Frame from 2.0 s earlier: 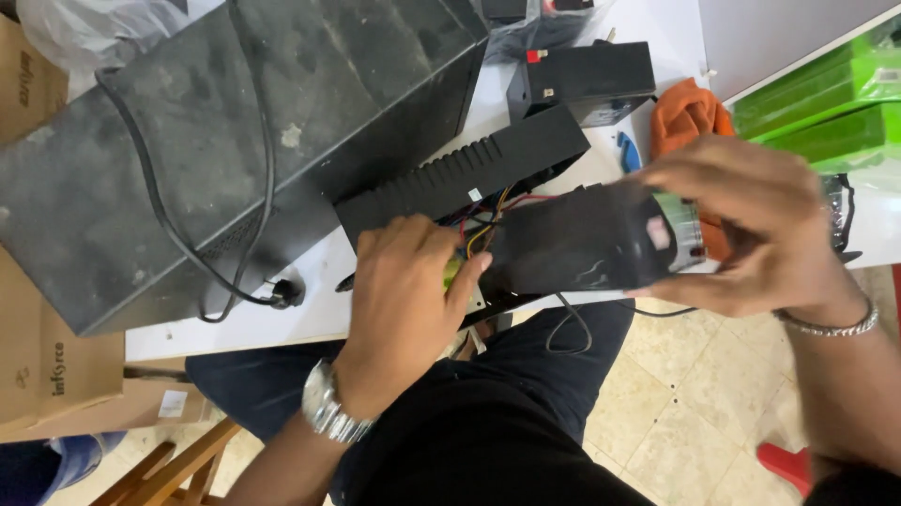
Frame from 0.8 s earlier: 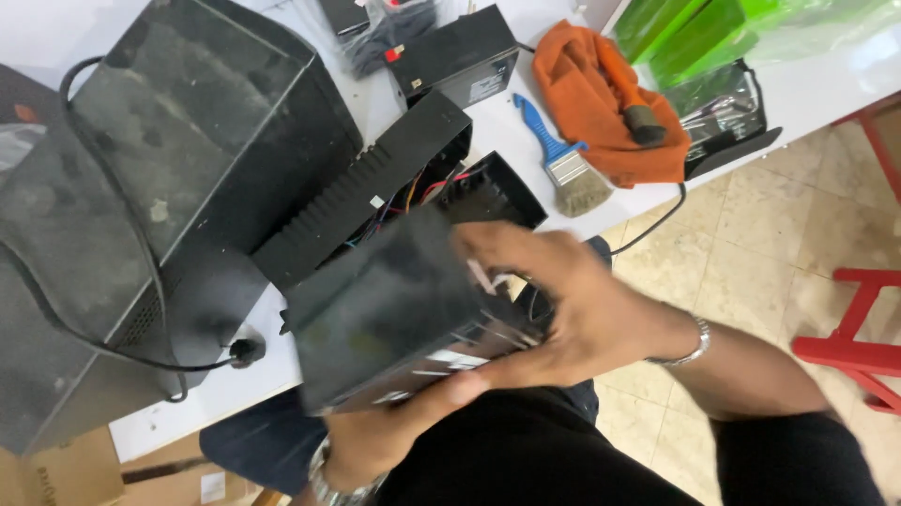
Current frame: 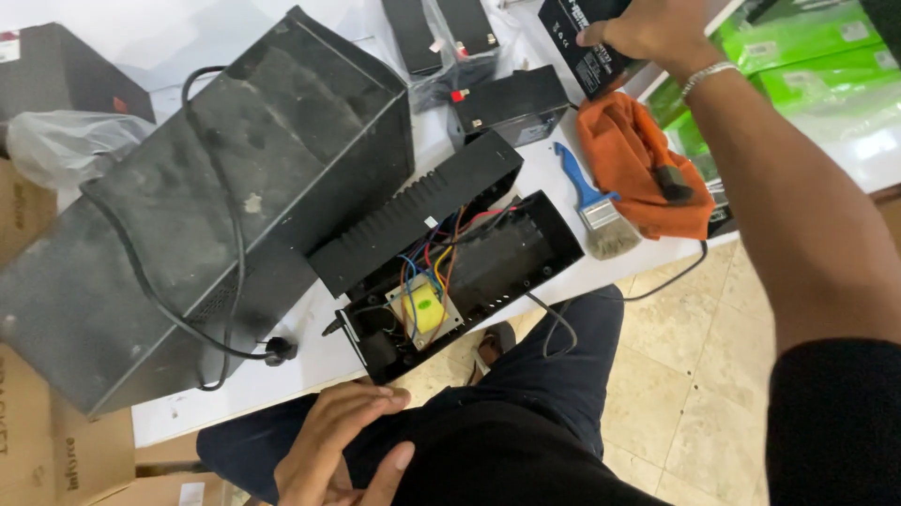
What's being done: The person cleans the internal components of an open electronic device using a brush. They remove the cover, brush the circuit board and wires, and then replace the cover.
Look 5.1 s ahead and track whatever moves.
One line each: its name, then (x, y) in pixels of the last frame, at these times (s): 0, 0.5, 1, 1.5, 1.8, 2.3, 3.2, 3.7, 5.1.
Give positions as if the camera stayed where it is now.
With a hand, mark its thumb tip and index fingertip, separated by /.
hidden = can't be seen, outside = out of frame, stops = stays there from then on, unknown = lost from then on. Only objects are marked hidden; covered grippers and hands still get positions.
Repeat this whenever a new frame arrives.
black lead-acid battery with white lettering: (591, 42) (558, 39) (575, 76) stops
orange-handled brush: (662, 157) (662, 157) (668, 173) (714, 139) (540, 275) (594, 205) (654, 148) stops
blue-handled paintbrush: (593, 202) (593, 202) (593, 202) (593, 202) (593, 202) (593, 202) (573, 172) (571, 202) (495, 269)
left hand: (410, 428)/(388, 396) (407, 419)/(370, 383) (433, 375)/(318, 327) (438, 364)/(334, 353) (456, 360)/(407, 319) (437, 343)/(400, 350) (432, 345)/(408, 343) (432, 344)/(408, 345) (507, 356)/(499, 342)
right hand: (579, 33)/outside (548, 56)/outside (638, 143)/(669, 156) (699, 121)/(726, 116) (527, 287)/(503, 265) (598, 215)/(569, 202) (581, 212)/(599, 198) (578, 216)/(587, 205) (478, 286)/(466, 268)

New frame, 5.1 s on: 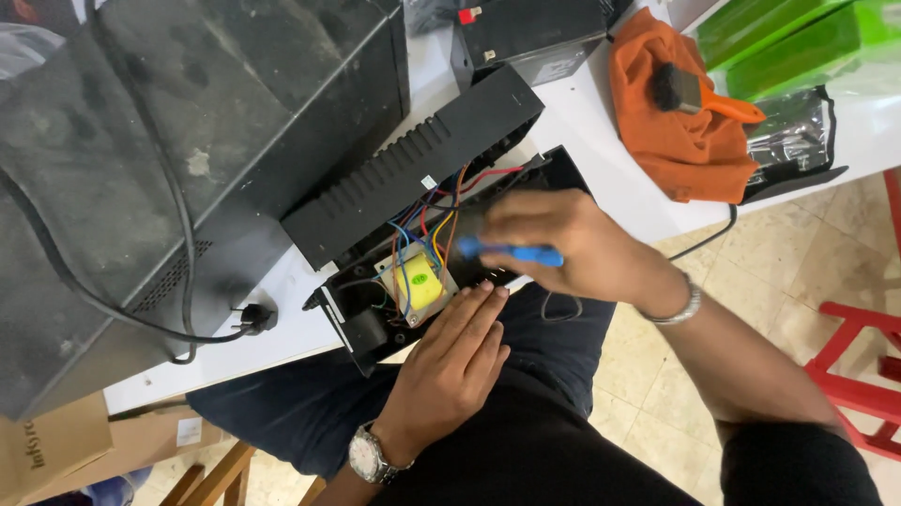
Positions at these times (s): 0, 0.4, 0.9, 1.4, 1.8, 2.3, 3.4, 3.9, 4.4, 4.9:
blue-handled paintbrush: (504, 252) (498, 257) (521, 218) (497, 228) (507, 225) (523, 228) (506, 247) (497, 255) (496, 267) (495, 247)
left hand: (510, 343)/(501, 326) (502, 350)/(491, 341) (491, 365)/(487, 354) (468, 321)/(467, 317) (457, 327)/(463, 318) (461, 315)/(466, 316) (459, 333)/(463, 316) (462, 326)/(464, 316) (449, 341)/(462, 319) (454, 339)/(464, 316)
right hand: (482, 268)/(468, 246) (487, 267)/(478, 259) (502, 233)/(504, 211) (464, 235)/(484, 243) (476, 225)/(510, 245) (479, 239)/(508, 254) (518, 252)/(517, 255) (529, 261)/(501, 267) (522, 271)/(478, 262) (470, 260)/(469, 239)

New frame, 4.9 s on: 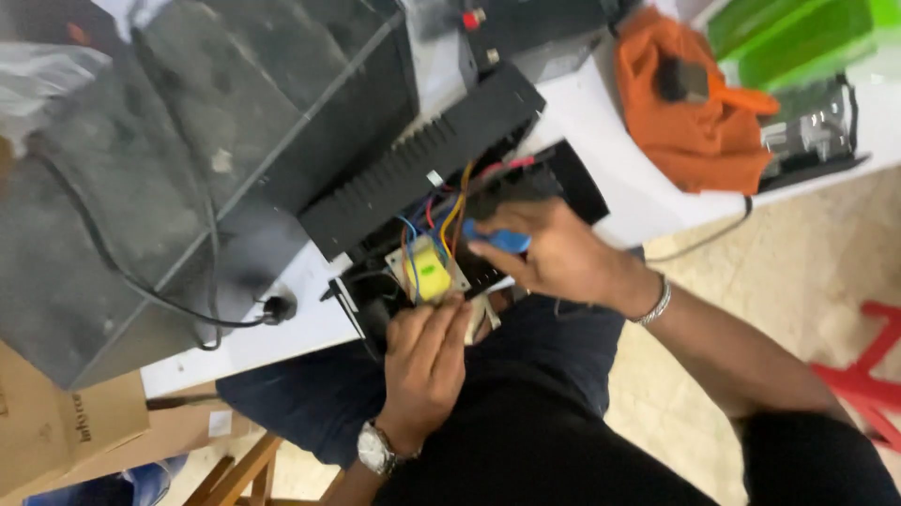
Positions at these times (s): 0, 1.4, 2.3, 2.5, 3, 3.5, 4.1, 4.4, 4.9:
blue-handled paintbrush: (490, 236) (493, 256) (506, 253) (498, 250) (520, 237) (539, 220) (513, 226) (523, 232) (540, 213)
left hand: (457, 328)/(467, 306) (476, 320)/(471, 308) (481, 324)/(470, 309) (481, 323)/(472, 307) (481, 324)/(472, 307) (472, 315)/(473, 310) (478, 322)/(473, 311) (483, 320)/(476, 312) (482, 309)/(477, 292)
right hand: (472, 252)/(472, 232) (485, 276)/(470, 260) (511, 260)/(508, 269) (491, 262)/(489, 262) (524, 247)/(508, 241) (532, 233)/(526, 219) (506, 234)/(497, 216) (513, 247)/(505, 226) (528, 226)/(523, 204)

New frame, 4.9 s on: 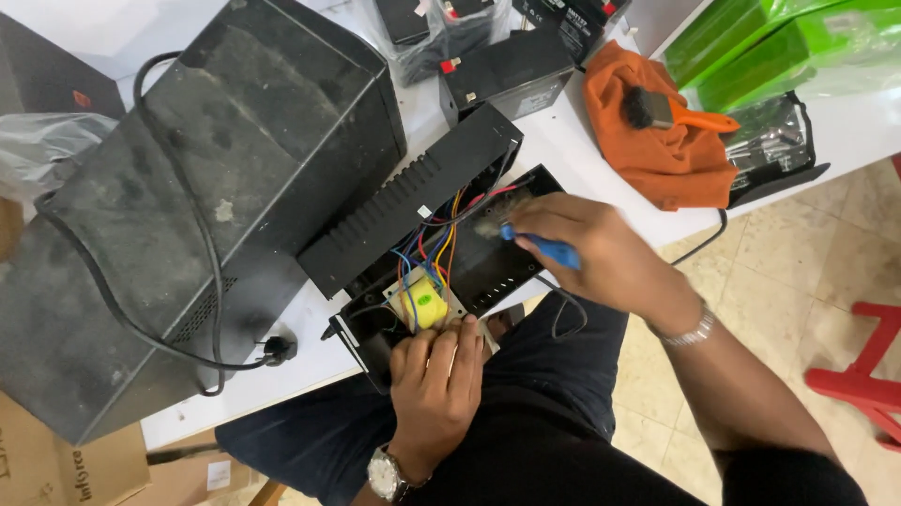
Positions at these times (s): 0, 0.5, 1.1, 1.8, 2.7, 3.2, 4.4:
blue-handled paintbrush: (524, 238) (532, 242) (601, 213) (521, 247) (512, 226) (509, 251) (525, 238)
right hand: (514, 251)/(507, 231) (528, 255)/(517, 234) (594, 241)/(594, 209) (509, 251)/(515, 245) (501, 222)/(509, 216) (501, 275)/(495, 260) (520, 252)/(520, 243)

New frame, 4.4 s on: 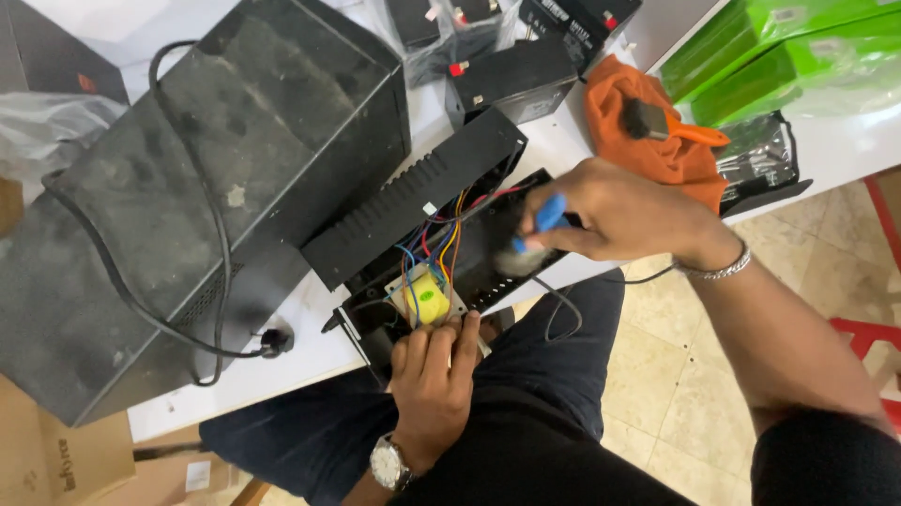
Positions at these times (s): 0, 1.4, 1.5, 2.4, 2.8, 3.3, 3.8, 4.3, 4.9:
blue-handled paintbrush: (529, 236) (535, 207) (507, 236) (501, 235) (491, 233) (494, 251) (503, 255) (520, 234) (520, 218)
right hand: (525, 250)/(524, 242) (516, 203)/(540, 218) (493, 244)/(512, 247) (486, 241)/(495, 238) (476, 237)/(486, 232) (472, 247)/(484, 250) (483, 241)/(489, 252) (517, 215)/(516, 223) (511, 215)/(516, 226)

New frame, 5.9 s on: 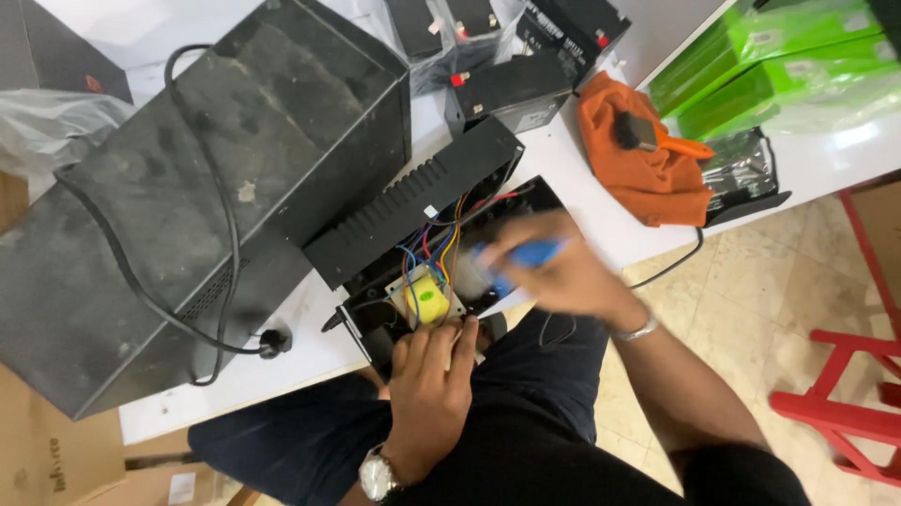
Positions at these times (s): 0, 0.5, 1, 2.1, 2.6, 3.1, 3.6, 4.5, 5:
blue-handled paintbrush: (500, 264) (623, 276) (594, 293) (611, 278) (610, 276) (620, 296) (598, 254) (539, 303) (537, 259)
open black UPS unit with transformer and wires: (453, 270) (457, 266) (456, 268) (478, 257) stops
left hand: (464, 339)/(474, 320) (359, 366)/(319, 325) (406, 359)/(314, 329) (427, 375)/(333, 309) (443, 352)/(364, 317) (439, 355)/(364, 319) (438, 358)/(361, 321) (450, 356)/(366, 323) (447, 361)/(358, 323)
right hand: (483, 261)/(495, 275) (597, 222)/(597, 258) (577, 244)/(572, 282) (584, 229)/(606, 261) (583, 227)/(607, 257) (631, 268)/(613, 268) (594, 266)/(601, 255) (542, 313)/(513, 312) (522, 260)/(530, 244)

